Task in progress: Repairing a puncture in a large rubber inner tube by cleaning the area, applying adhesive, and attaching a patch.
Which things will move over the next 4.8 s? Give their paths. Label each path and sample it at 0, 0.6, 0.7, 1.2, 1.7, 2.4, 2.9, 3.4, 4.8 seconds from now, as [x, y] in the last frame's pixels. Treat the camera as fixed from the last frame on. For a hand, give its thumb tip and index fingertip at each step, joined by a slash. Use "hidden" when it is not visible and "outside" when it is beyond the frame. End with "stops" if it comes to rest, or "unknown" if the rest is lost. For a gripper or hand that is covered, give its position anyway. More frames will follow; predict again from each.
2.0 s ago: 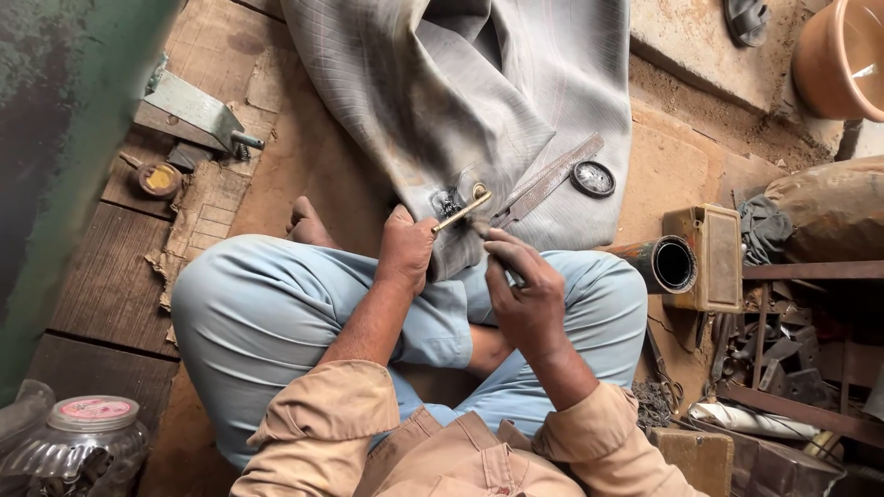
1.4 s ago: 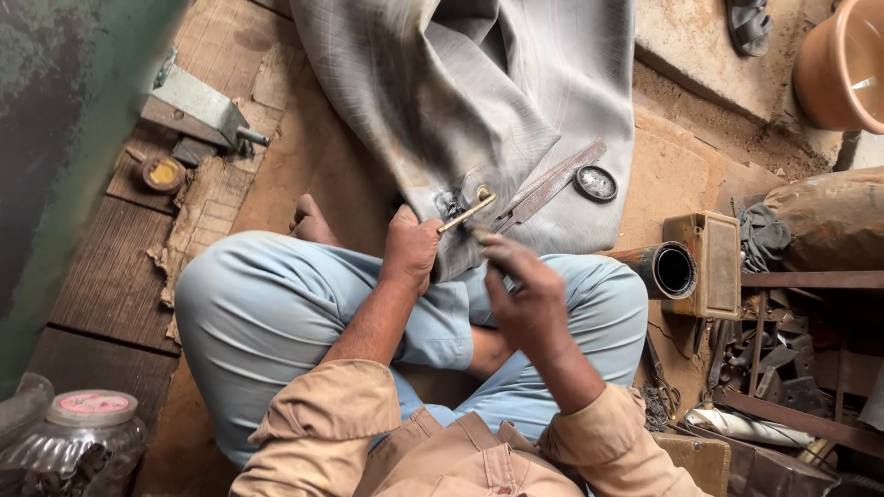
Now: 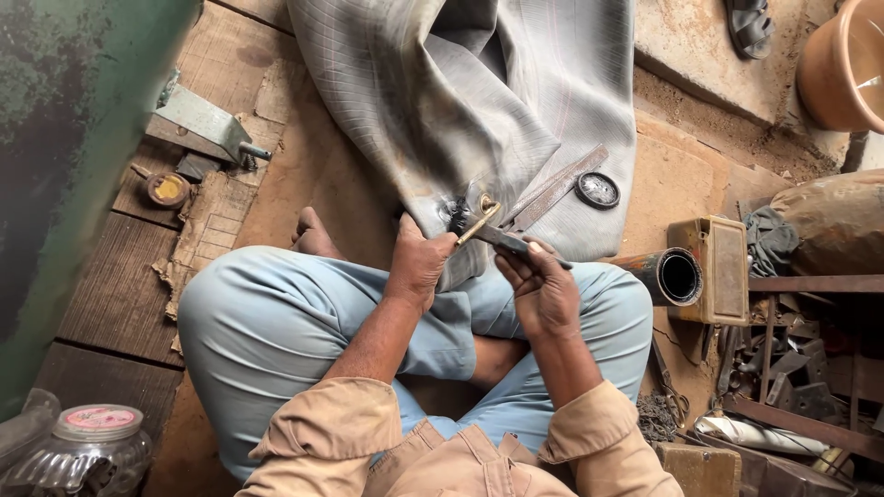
black-handled adhesive brush: [514, 244] [519, 240] [522, 243] [512, 238] [507, 239] [570, 247] [515, 226] [489, 239] [468, 230]
large grey rubber inner tube with brass valve: [481, 119] [482, 118] [482, 117] [486, 114] [488, 115] [489, 117] [459, 125] [420, 137] [418, 140]
left hand: [454, 235]/[441, 209] [455, 232]/[444, 208] [455, 232]/[442, 209] [449, 227]/[444, 214] [452, 234]/[442, 216] [456, 228]/[433, 216] [468, 263]/[470, 241] [505, 325]/[465, 253] [501, 317]/[443, 247]
right hand: [538, 248]/[528, 238] [541, 243]/[535, 234] [542, 246]/[536, 239] [534, 241]/[529, 231] [526, 246]/[520, 234] [588, 249]/[586, 240] [515, 229]/[517, 214] [490, 243]/[492, 228] [453, 236]/[452, 223]

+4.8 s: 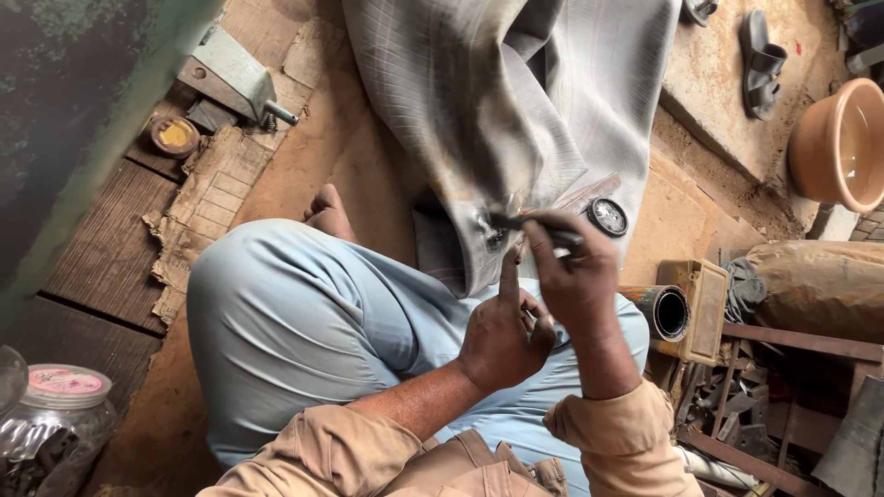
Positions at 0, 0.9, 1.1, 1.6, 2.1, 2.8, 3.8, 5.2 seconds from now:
black-handled adhesive brush: [539, 229] [651, 284] [607, 300] [599, 288] [585, 281] [538, 253] [540, 256] [752, 344]
large grey rubber inner tube with brass valve: [508, 127] [558, 134] [580, 136] [617, 132] [593, 125] [571, 127] [571, 123] [638, 137]
left hand: [544, 324]/[501, 242] [500, 249]/[499, 233] [519, 243]/[516, 231] [544, 230]/[534, 221] [540, 189]/[530, 176] [535, 185]/[527, 176] [537, 188]/[529, 173] [544, 208]/[538, 191]
right hand: [521, 232]/[522, 219] [690, 287]/[671, 281] [645, 302]/[625, 297] [608, 295]/[612, 286] [610, 290]/[600, 279] [528, 277]/[528, 252] [536, 279]/[533, 248] [758, 346]/[768, 344]

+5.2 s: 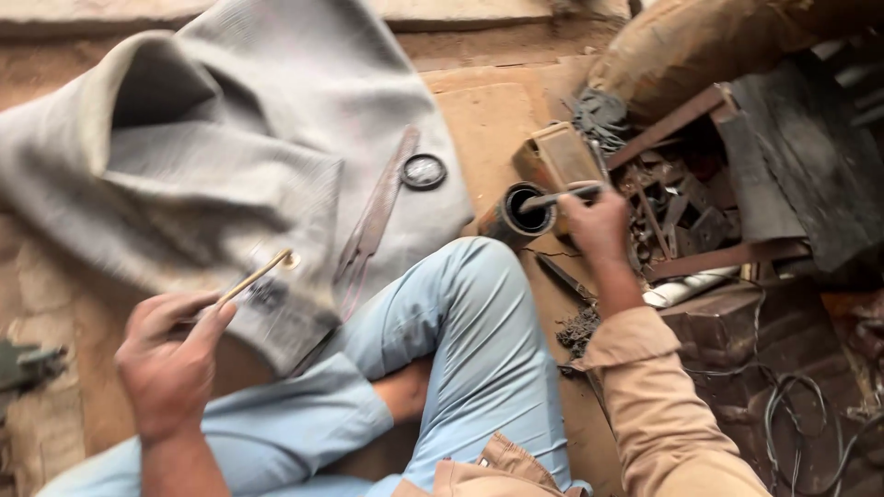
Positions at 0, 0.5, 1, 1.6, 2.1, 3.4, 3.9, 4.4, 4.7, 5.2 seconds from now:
black-handled adhesive brush: [561, 197] [548, 205] [601, 205] [576, 217] [576, 211] [313, 263] [305, 271] [300, 274] [317, 271] [305, 286]
large grey rubber inner tube with brass valve: [249, 173] [271, 161] [265, 167] [251, 170] [242, 178] [143, 246] [151, 243] stops
left hand: [229, 307]/[212, 298] [238, 300]/[168, 272] [239, 297]/[167, 269] [233, 299]/[166, 276] [229, 304]/[160, 282] [194, 296]/[184, 303] stops
right hand: [565, 196]/[572, 187] [535, 212]/[542, 208] [618, 200]/[617, 204] [586, 219]/[590, 217] [603, 215]/[600, 219] [338, 258]/[335, 252] [323, 269]/[322, 259] [314, 273]/[314, 263] [337, 268]/[337, 260] [318, 287]/[319, 272]

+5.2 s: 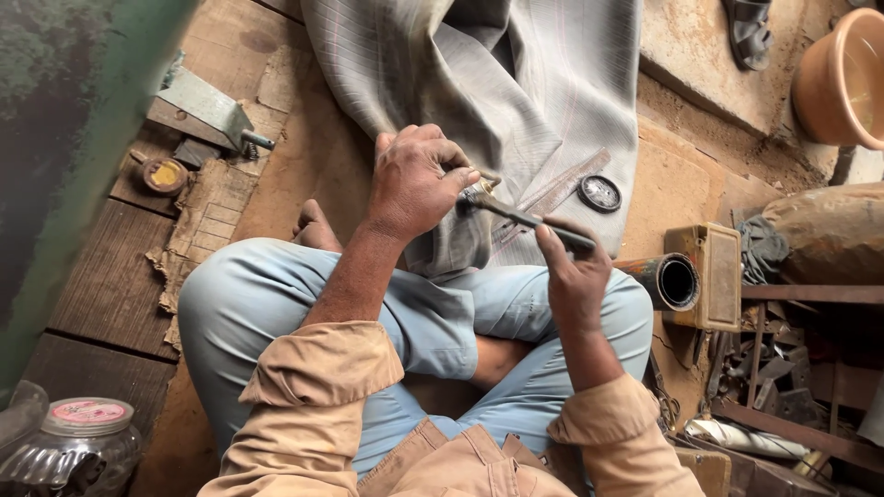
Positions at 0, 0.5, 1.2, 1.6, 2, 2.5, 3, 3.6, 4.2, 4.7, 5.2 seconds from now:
black-handled adhesive brush: [530, 222] [537, 238] [518, 243] [532, 242] [531, 236] [523, 242] [521, 224] [529, 232] [528, 226] [516, 228] [525, 232]
large grey rubber inner tube with brass valve: [483, 113] [482, 114] [486, 109] [487, 111] [490, 110] [491, 107] [492, 112] [486, 112] [495, 110] [491, 106] [505, 103]
left hand: [478, 175]/[464, 175] [478, 185]/[463, 185] [479, 199]/[463, 201] [480, 200]/[465, 198] [481, 198]/[467, 199] [479, 199]/[466, 198] [482, 191]/[469, 192] [476, 192]/[465, 195] [484, 174]/[471, 180] [475, 179]/[463, 181] [478, 188]/[466, 183]
right hand: [544, 230]/[549, 219] [542, 247]/[548, 236] [519, 255]/[526, 240] [529, 253]/[534, 241] [534, 247]/[540, 236] [523, 252]/[529, 239] [518, 235]/[527, 221] [531, 242]/[538, 234] [533, 236]/[540, 223] [514, 233]/[521, 218] [531, 245]/[540, 231]

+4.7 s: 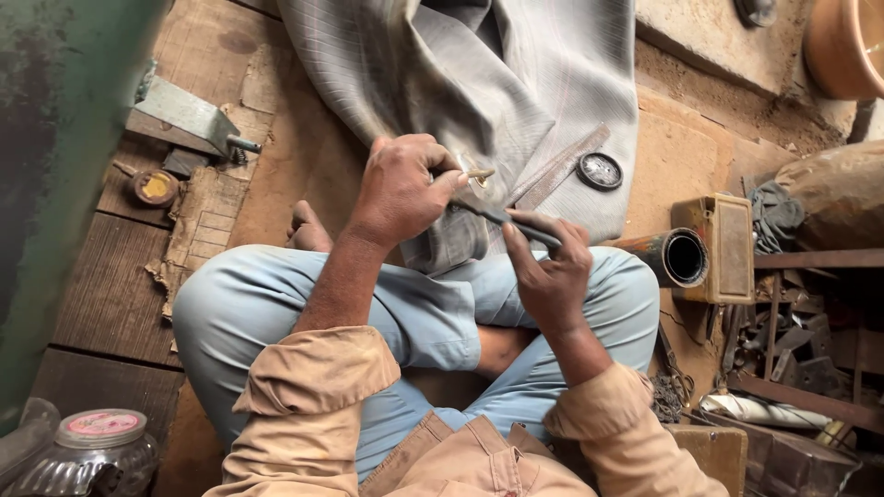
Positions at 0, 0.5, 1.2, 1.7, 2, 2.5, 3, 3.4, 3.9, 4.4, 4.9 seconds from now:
black-handled adhesive brush: [508, 224] [518, 228] [554, 222] [572, 217] [535, 210] [520, 213] [525, 207] [563, 229] [544, 133] [494, 129] [486, 118]
large grey rubber inner tube with brass valve: [475, 99] [489, 95] [506, 91] [492, 93] [497, 97] [487, 92] [486, 96] [488, 94] [488, 87] [474, 85] [478, 91]
left hand: [463, 176]/[451, 178] [466, 185]/[455, 181] [467, 187]/[454, 184] [483, 169]/[444, 148] [491, 170]/[446, 140] [491, 173]/[437, 137] [498, 174]/[432, 140] [480, 188]/[422, 128] [402, 171]/[392, 174] [446, 191]/[456, 173] [455, 213]/[453, 186]
right hand: [507, 229]/[513, 214] [525, 241]/[533, 226] [565, 233]/[565, 219] [579, 218]/[575, 207] [529, 213]/[534, 199] [516, 215]/[519, 202] [515, 208]/[519, 192] [560, 231]/[558, 219] [547, 133]/[549, 116] [490, 129]/[498, 121] [480, 112]/[489, 109]

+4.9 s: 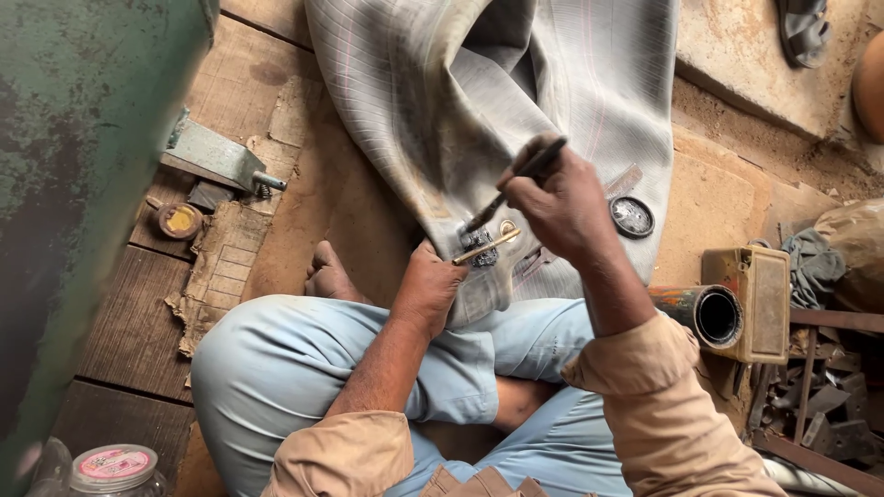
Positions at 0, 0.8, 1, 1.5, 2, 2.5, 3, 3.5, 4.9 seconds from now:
black-handled adhesive brush: [514, 185] [517, 204] [511, 200] [510, 203] [506, 208] [537, 197] [530, 208] [541, 209] [536, 230]
left hand: [474, 268]/[472, 238] [474, 263]/[480, 232] [473, 259]/[477, 233] [465, 252]/[475, 234] [461, 252]/[474, 231] [460, 253]/[471, 233] [462, 253]/[470, 239] stops
right hand: [508, 179]/[517, 175] [516, 198]/[521, 198] [511, 194]/[517, 190] [507, 203]/[512, 196] [505, 203]/[507, 199] [540, 184]/[548, 177] [543, 194]/[542, 191] [552, 200]/[556, 195] [533, 224]/[540, 219]

